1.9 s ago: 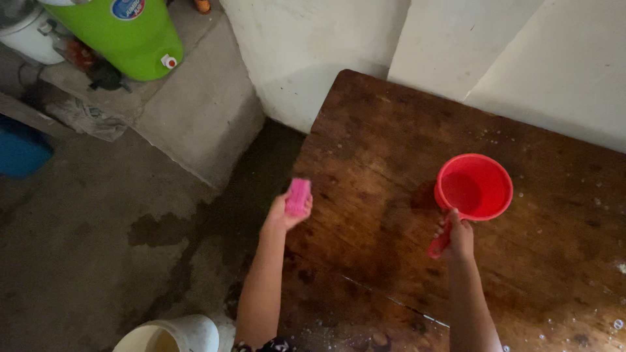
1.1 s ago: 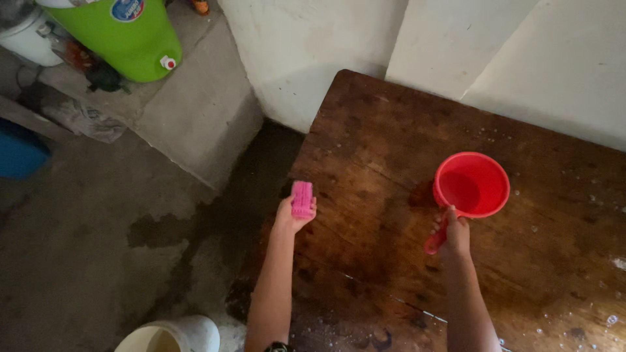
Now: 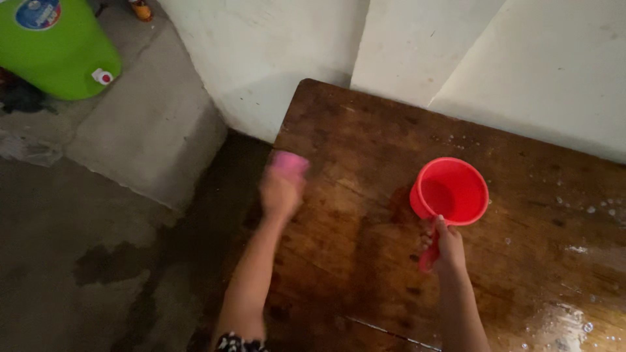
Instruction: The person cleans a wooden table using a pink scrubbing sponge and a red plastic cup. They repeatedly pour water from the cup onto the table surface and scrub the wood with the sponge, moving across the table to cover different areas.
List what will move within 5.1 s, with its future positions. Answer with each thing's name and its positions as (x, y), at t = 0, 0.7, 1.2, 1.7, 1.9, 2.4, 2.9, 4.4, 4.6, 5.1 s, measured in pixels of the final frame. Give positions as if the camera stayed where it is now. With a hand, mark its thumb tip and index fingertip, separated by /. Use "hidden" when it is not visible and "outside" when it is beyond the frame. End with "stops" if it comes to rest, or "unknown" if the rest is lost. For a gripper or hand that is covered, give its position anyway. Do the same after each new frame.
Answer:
pink scrubbing sponge: (289, 166) (349, 193) (361, 167) (320, 106) (380, 128) (319, 104) (321, 104) (379, 132) (404, 134) (466, 180)
red plastic cup with handle: (449, 194) (456, 178) (471, 167) (466, 153) (468, 151) (474, 153) (468, 155) (486, 161) (518, 183) (537, 188)
left hand: (296, 177)/(299, 177) (347, 202)/(335, 187) (355, 178)/(343, 166) (330, 117)/(320, 115) (374, 138)/(369, 124) (328, 117)/(321, 113) (326, 111)/(325, 103) (383, 140)/(371, 132) (409, 149)/(402, 142) (460, 188)/(462, 181)
right hand: (441, 218)/(434, 221) (447, 199)/(439, 206) (458, 189)/(450, 197) (462, 174)/(453, 180) (463, 170)/(455, 179) (466, 175)/(457, 182) (461, 178)/(452, 186) (476, 181)/(469, 190) (502, 204)/(495, 213) (523, 208)/(515, 215)

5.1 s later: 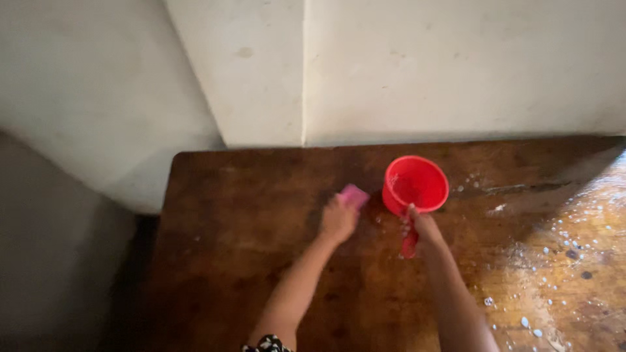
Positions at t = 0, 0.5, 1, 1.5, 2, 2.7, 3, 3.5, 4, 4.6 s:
pink scrubbing sponge: (353, 198) (228, 272) (302, 275) (295, 236) outside (564, 331) (601, 299) outside outside (577, 253)
red plastic cup with handle: (415, 186) (416, 234) (363, 229) (454, 335) outside outside outside outside outside outside
left hand: (351, 208)/(351, 201) (240, 287)/(229, 264) (312, 269)/(303, 251) (311, 213)/(303, 216) (374, 351)/(368, 338) (582, 333)/(571, 319) (617, 302)/(586, 287) outside outside (575, 265)/(571, 244)
right hand: (411, 205)/(407, 214) (408, 258)/(405, 264) (357, 293)/(365, 276) outside outside outside outside outside outside outside

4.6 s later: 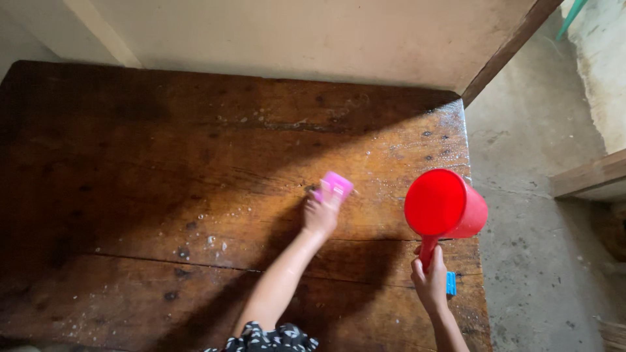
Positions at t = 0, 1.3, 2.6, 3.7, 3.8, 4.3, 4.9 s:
pink scrubbing sponge: (334, 188) (342, 212) (328, 206) (327, 204) (321, 186) (318, 185) (317, 192)
red plastic cup with handle: (443, 204) (453, 221) (449, 204) (449, 196) (445, 192) (439, 190) (441, 187)
left hand: (330, 198)/(329, 178) (334, 224)/(344, 205) (327, 221)/(328, 197) (326, 224)/(325, 198) (324, 208)/(322, 183) (319, 208)/(320, 183) (319, 206)/(319, 190)
right hand: (417, 259)/(420, 251) (429, 272)/(431, 265) (448, 244)/(441, 246) (447, 234)/(437, 230) (447, 232)/(436, 229) (445, 226)/(433, 223) (445, 224)/(435, 224)

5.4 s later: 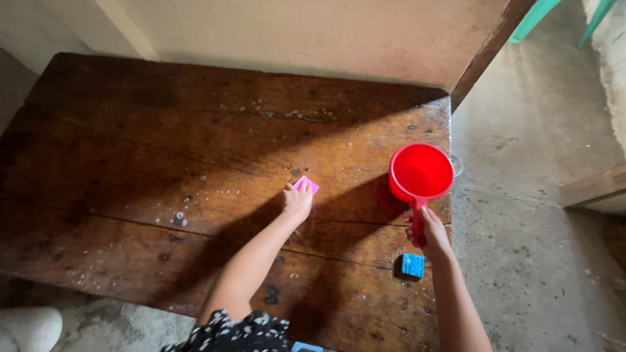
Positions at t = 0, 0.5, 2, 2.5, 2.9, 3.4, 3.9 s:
pink scrubbing sponge: (305, 187) (307, 175) (327, 170) (422, 213) (323, 149) (401, 158) (439, 150)
red plastic cup with handle: (421, 174) (422, 174) (512, 208) (500, 225) (482, 204) (481, 204) (486, 196)
left hand: (306, 194)/(307, 182) (311, 183)/(309, 171) (324, 179)/(319, 172) (410, 210)/(413, 202) (332, 153)/(327, 148) (401, 166)/(403, 155) (433, 153)/(435, 150)
right hand: (424, 208)/(415, 208) (423, 207)/(414, 207) (494, 248)/(486, 245) (463, 238)/(469, 242) (457, 221)/(462, 229) (455, 222)/(463, 230) (459, 219)/(468, 227)

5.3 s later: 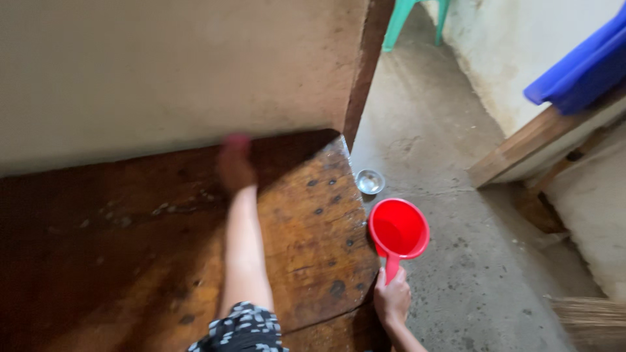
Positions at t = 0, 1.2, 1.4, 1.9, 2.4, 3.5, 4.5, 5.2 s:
pink scrubbing sponge: (237, 147) (237, 279) (206, 245) (186, 205) (201, 218) (275, 192) (288, 314) outside
red plastic cup with handle: (398, 230) (391, 208) (393, 202) (394, 205) (392, 201) (395, 200) (393, 209) outside
left hand: (240, 152)/(244, 140) (234, 287)/(217, 278) (210, 242)/(204, 238) (201, 200)/(211, 199) (207, 222)/(192, 223) (266, 199)/(264, 181) (241, 320)/(235, 297) outside
right hand: (384, 268)/(395, 268) (369, 255)/(386, 248) (366, 250)/(386, 243) (363, 245)/(382, 243) (363, 244)/(380, 244) (365, 241)/(383, 242) (366, 249)/(379, 248) outside

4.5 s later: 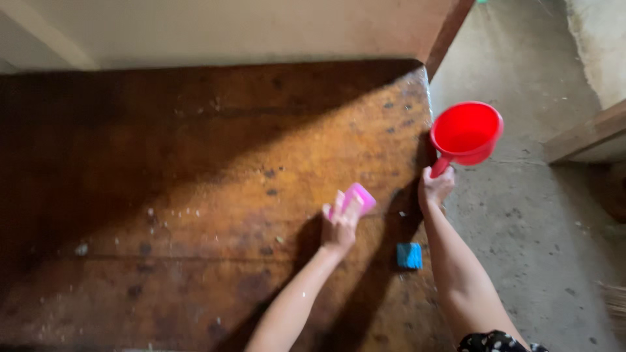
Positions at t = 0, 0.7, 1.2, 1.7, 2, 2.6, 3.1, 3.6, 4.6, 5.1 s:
pink scrubbing sponge: (355, 201) (363, 299) (494, 330) (286, 323) (455, 346) (337, 292) (379, 282) (377, 218) (289, 264) (169, 317)
red plastic cup with handle: (467, 133) (535, 288) (565, 314) (536, 310) (551, 310) (545, 312) (495, 278) (494, 269) (484, 249) (416, 259)
left hand: (316, 199)/(315, 179) (360, 313)/(363, 294) (484, 337)/(486, 323) (298, 331)/(291, 313) outside/(458, 343) (343, 308)/(347, 289) (370, 301)/(378, 276) (376, 241)/(378, 214) (300, 272)/(292, 256) (175, 316)/(183, 322)
right hand: (431, 168)/(443, 170) (487, 319)/(495, 315) (512, 344)/(520, 341) (490, 340)/(497, 337) (497, 336)/(505, 334) (492, 329)/(500, 327) (449, 301)/(460, 297) (447, 303)/(458, 301) (443, 294)/(460, 289) (387, 313)/(403, 304)

